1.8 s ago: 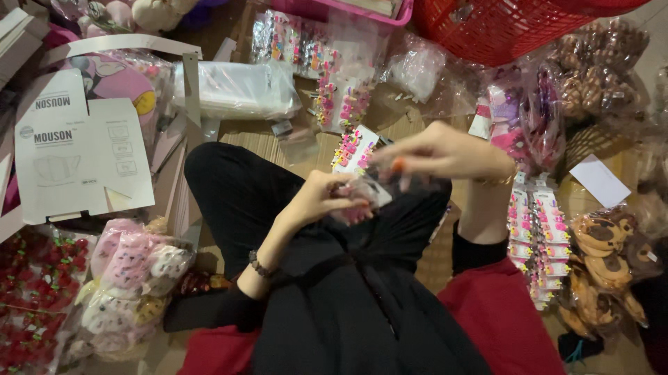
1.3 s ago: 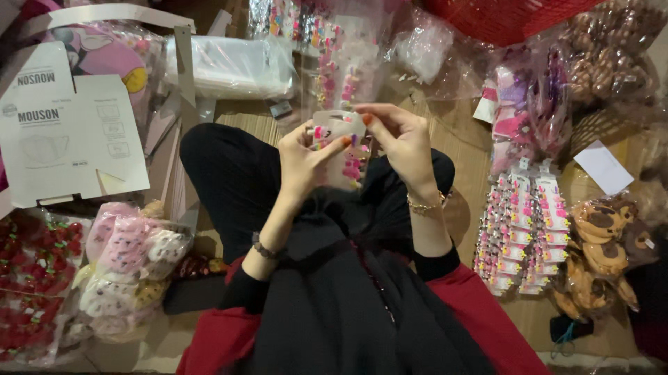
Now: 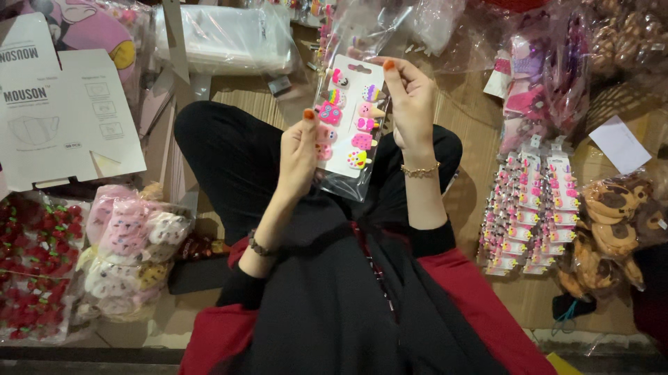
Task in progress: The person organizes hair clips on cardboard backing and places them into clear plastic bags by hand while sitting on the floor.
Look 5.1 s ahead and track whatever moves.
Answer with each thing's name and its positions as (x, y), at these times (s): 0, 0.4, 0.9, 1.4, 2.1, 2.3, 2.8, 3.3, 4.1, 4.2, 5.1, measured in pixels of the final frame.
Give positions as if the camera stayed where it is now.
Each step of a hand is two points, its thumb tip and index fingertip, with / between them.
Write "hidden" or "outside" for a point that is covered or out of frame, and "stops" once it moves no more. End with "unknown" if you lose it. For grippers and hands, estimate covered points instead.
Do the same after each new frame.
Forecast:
hair clip card in clear plastic bag: (349, 123) (347, 146) (336, 139) (337, 159) (339, 145) (337, 147) (340, 154) (342, 169) (340, 182) (340, 185) (326, 147)
left hand: (309, 117)/(325, 145) (305, 90)/(331, 76) (301, 74)/(324, 83) (309, 85)/(329, 105) (313, 87)/(329, 95) (310, 84)/(319, 110) (309, 95)/(332, 97) (307, 104)/(328, 110) (314, 108)/(330, 124) (313, 110)/(329, 128) (283, 102)/(303, 124)
right hand: (386, 64)/(374, 63) (361, 83)/(348, 82) (350, 68)/(339, 76) (352, 81)/(339, 99) (350, 100)/(342, 99) (349, 98)/(337, 100) (353, 97)/(339, 98) (354, 103)/(339, 106) (354, 111)/(349, 126) (348, 110)/(341, 127) (338, 107)/(337, 104)

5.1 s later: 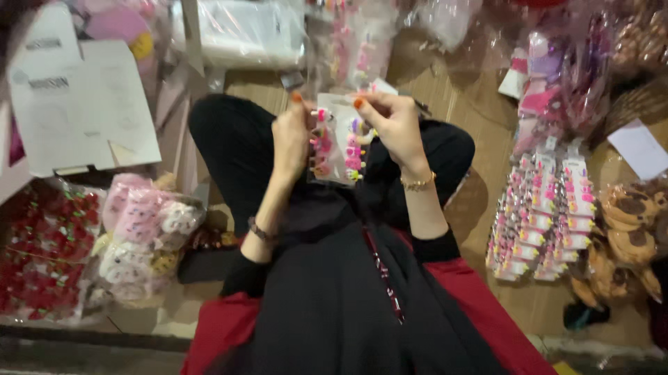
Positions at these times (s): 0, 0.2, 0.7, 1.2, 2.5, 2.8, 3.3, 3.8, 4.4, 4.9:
hair clip card in clear plastic bag: (338, 141) (334, 144) (315, 146) (310, 153) (272, 107) (279, 97) (281, 96) (280, 98) (252, 121) (251, 129)
left hand: (296, 94)/(315, 118) (287, 117)/(310, 146) (306, 134)/(294, 148) (290, 138)/(288, 158) (276, 133)/(269, 145) (280, 119)/(274, 130) (288, 116)/(283, 129) (284, 116)/(282, 126) (256, 148)/(245, 147) (247, 150)/(239, 158)
right hand: (351, 101)/(350, 98) (349, 101)/(347, 95) (328, 111)/(323, 93) (338, 117)/(317, 123) (295, 129)/(299, 125) (295, 123)/(300, 119) (300, 114)/(302, 113) (296, 115)/(302, 113) (270, 133)/(274, 121) (270, 137)/(275, 136)

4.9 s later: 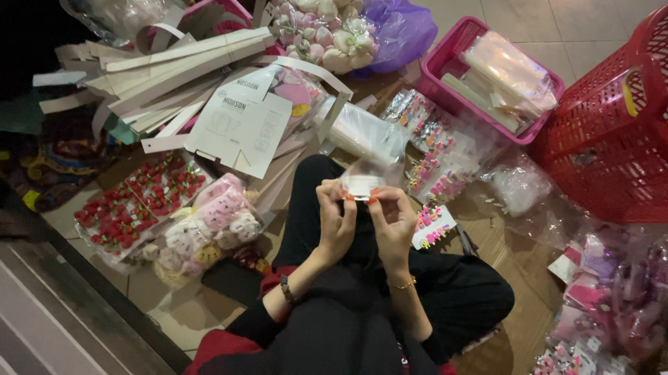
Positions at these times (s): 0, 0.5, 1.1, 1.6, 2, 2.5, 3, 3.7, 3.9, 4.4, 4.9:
hair clip card in clear plastic bag: (361, 184) (364, 186) (340, 179) (361, 171) (346, 171) (351, 177) (363, 211) (370, 201) (374, 198) (372, 204) (390, 181)
left hand: (349, 197)/(341, 199) (350, 199)/(344, 201) (331, 182)/(324, 195) (340, 180)/(341, 178) (344, 184)/(337, 181) (344, 181)/(335, 187) (356, 172)/(351, 184) (356, 171)/(358, 179) (356, 181)/(359, 196) (352, 183)/(355, 201) (360, 188)/(363, 186)
right hand: (371, 196)/(374, 197) (366, 196)/(369, 196) (350, 184)/(351, 186) (366, 173)/(366, 173) (360, 184)/(362, 184) (357, 188)/(363, 191) (377, 186)/(381, 186) (391, 175)/(386, 188) (399, 172)/(391, 186) (397, 167)/(390, 165) (423, 164)/(420, 163)

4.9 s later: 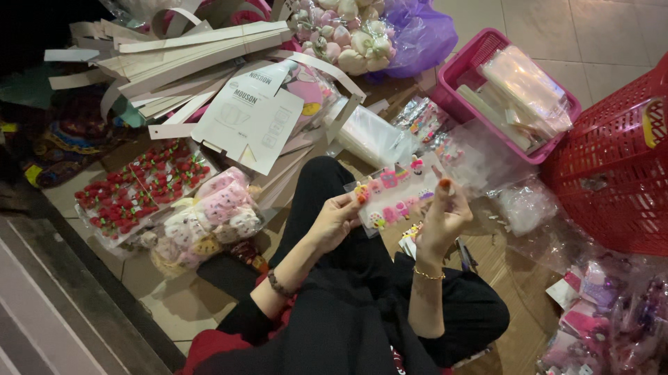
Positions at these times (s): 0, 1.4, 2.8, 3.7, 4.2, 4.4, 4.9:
hair clip card in clear plastic bag: (399, 194) (389, 211) (401, 230) (416, 224) (405, 224) (412, 225) (418, 228)
left hand: (367, 197)/(370, 195) (328, 158)/(382, 163) (413, 196)/(397, 215) (428, 208)/(429, 211) (414, 210)/(416, 210) (424, 213)/(420, 213) (429, 214)/(427, 213)
right hand: (435, 181)/(431, 179) (460, 174)/(443, 162) (460, 207)/(443, 221) (474, 203)/(462, 208) (454, 211)/(439, 214) (463, 210)/(449, 215) (472, 221)/(458, 223)

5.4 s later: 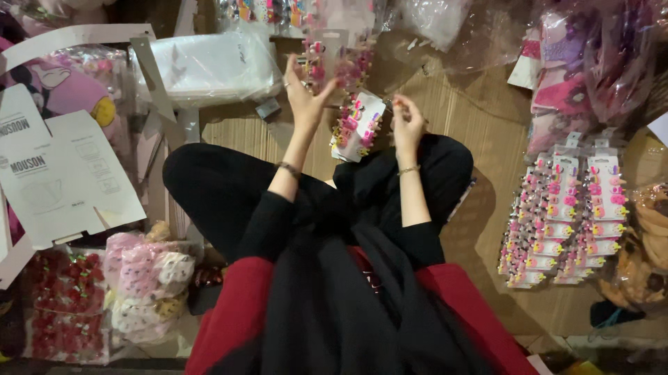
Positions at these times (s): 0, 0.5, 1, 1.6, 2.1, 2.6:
white card of pink hair clips: (358, 125) (358, 123) (370, 123) (372, 120) (367, 123) (366, 125)
left hand: (339, 78)/(291, 53) (330, 92)/(315, 53) (319, 76)/(311, 55) (244, 77)/(240, 71) (238, 85)/(225, 73) (222, 94)/(193, 71)
right hand: (396, 103)/(395, 95) (366, 119)/(377, 99) (382, 118)/(396, 102) (378, 111)/(388, 100) (375, 118)/(386, 102) (374, 119)/(387, 101)

